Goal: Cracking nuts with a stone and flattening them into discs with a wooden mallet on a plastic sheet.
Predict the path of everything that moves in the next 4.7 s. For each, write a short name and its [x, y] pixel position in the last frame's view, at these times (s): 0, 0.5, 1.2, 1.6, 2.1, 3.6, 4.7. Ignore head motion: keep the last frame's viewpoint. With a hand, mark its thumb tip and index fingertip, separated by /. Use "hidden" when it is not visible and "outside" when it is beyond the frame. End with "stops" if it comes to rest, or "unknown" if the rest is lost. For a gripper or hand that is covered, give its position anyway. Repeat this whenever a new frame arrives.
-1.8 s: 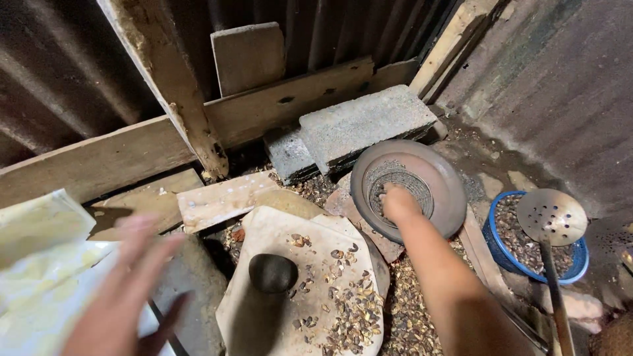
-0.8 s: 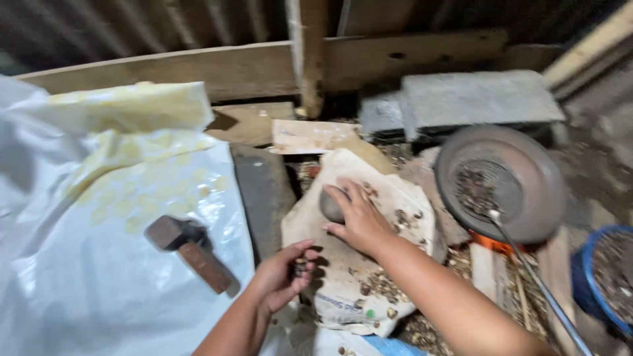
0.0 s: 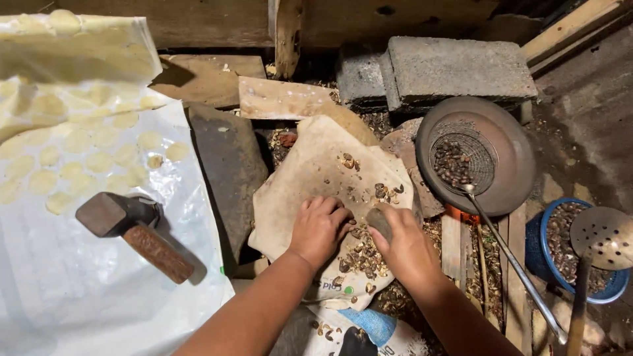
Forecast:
round grey stone: [380, 223] [365, 217] [348, 208] [351, 206] [336, 210] [355, 258] [348, 211]
left hand: [350, 224]/[347, 214] [334, 216]/[330, 207] [331, 220]/[329, 209] [333, 213]/[324, 207] [322, 223]/[321, 204] [319, 231]/[316, 211] [330, 226]/[322, 215]
right hand: [378, 229]/[384, 203] [361, 224]/[368, 202] [349, 219]/[349, 194] [354, 212]/[353, 188] [342, 217]/[340, 193] [355, 256]/[359, 238] [344, 226]/[347, 200]

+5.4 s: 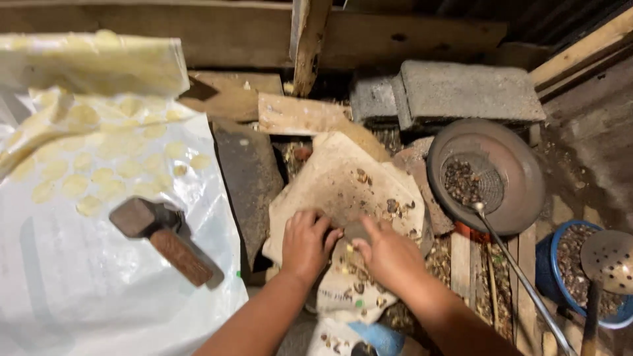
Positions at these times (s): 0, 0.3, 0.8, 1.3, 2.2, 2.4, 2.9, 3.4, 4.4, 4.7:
round grey stone: [357, 232] [346, 222] [355, 218] [342, 221] [336, 210] [347, 210] [324, 219] [375, 200] [355, 198] [365, 186]
left hand: [339, 233]/[331, 227] [326, 232]/[326, 215] [325, 221]/[322, 217] [319, 235]/[322, 219] [311, 244]/[314, 230] [309, 229]/[319, 213] [304, 218]/[313, 206] [334, 203]/[333, 178] [336, 211]/[332, 201] [338, 207]/[335, 201]
right hand: [357, 236]/[358, 211] [348, 236]/[347, 214] [346, 227]/[351, 205] [342, 231]/[341, 206] [338, 222]/[339, 194] [342, 215]/[351, 195] [321, 228]/[328, 205] [372, 206]/[380, 184] [349, 210]/[354, 188] [363, 200]/[364, 174]

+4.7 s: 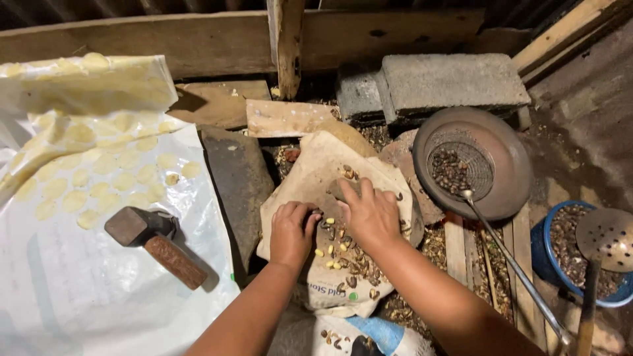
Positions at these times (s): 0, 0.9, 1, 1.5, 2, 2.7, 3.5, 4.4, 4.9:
round grey stone: [342, 191] [354, 197] stops
handful of pale nut kernels: [330, 255] [330, 255] [334, 255] [331, 252] [334, 256] [327, 222] [315, 241] [318, 259] [331, 264]
left hand: [320, 214]/[317, 208] [315, 242]/[318, 238] [327, 253]/[329, 245] [319, 242]/[325, 235] [323, 265]/[326, 259] [327, 223]/[327, 219] [315, 224]/[319, 235] [320, 235]/[333, 240] [327, 247]/[341, 245]
right hand: [343, 204]/[342, 179] [369, 237]/[366, 236] [364, 244]/[362, 242] [373, 241]/[367, 244] [369, 240]/[365, 236] [362, 241]/[354, 240] [343, 274]/[336, 261] [395, 267]/[394, 257] [397, 260]/[391, 247]

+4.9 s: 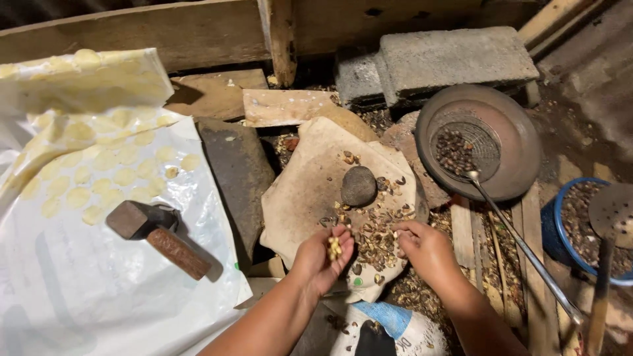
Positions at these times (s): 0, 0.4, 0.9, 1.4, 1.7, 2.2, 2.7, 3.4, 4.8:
wooden-handled mallet: [151, 228] [151, 228] [157, 193] [186, 160] [176, 177] [166, 167] [162, 184] [160, 188] [145, 198]
handful of pale nut kernels: [334, 247] [248, 207] hidden hidden hidden hidden hidden hidden hidden
left hand: [329, 230]/[344, 228] [249, 191]/[265, 187] [16, 218]/[41, 220] [148, 189]/[147, 189] [137, 211]/[131, 206] [138, 210]/[137, 208] [129, 223]/[114, 212] [105, 232]/[101, 228] [88, 232]/[87, 228]
right hand: [400, 241]/[395, 228] [370, 206]/[363, 198] [150, 216]/[166, 198] [167, 186]/[181, 177] [167, 198]/[191, 190] [143, 189]/[179, 168] [147, 212]/[180, 196] [151, 208]/[169, 192] [134, 222]/[155, 202]

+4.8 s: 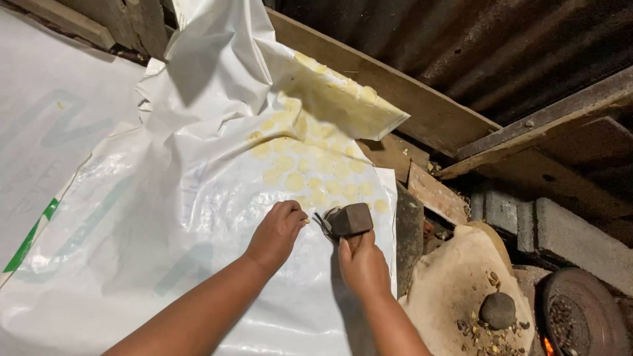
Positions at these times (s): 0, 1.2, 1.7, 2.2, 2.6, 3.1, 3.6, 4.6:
wooden-handled mallet: [348, 222] [393, 190] [321, 215] [316, 217] [364, 198] [302, 196] [305, 196] [289, 184]
left hand: [303, 224]/[306, 220] [303, 221]/[308, 190] [271, 221]/[264, 197] [259, 220]/[266, 211] [279, 216]/[280, 188] [252, 245]/[259, 236] [256, 206]/[267, 187] [240, 195]/[242, 182]
right hand: [346, 243]/[363, 236] [367, 220]/[379, 206] [320, 236]/[338, 231] [315, 240]/[333, 228] [337, 228]/[348, 222] [301, 221]/[317, 220] [302, 218]/[313, 220] [287, 208]/[305, 204]

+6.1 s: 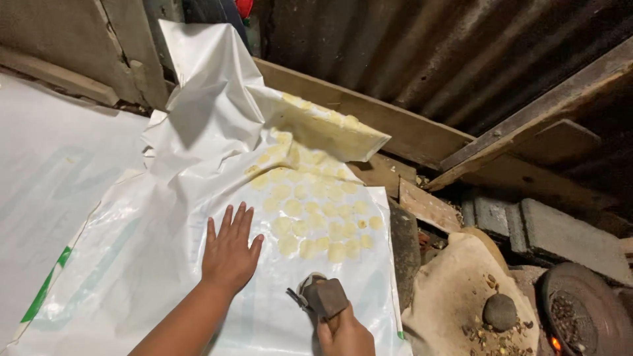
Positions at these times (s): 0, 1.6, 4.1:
wooden-handled mallet: [324, 298] [314, 289] [314, 289]
left hand: [258, 235]/[246, 207] [88, 201]/[57, 192] unknown
right hand: [324, 324]/[337, 299] [393, 243]/[395, 246] outside

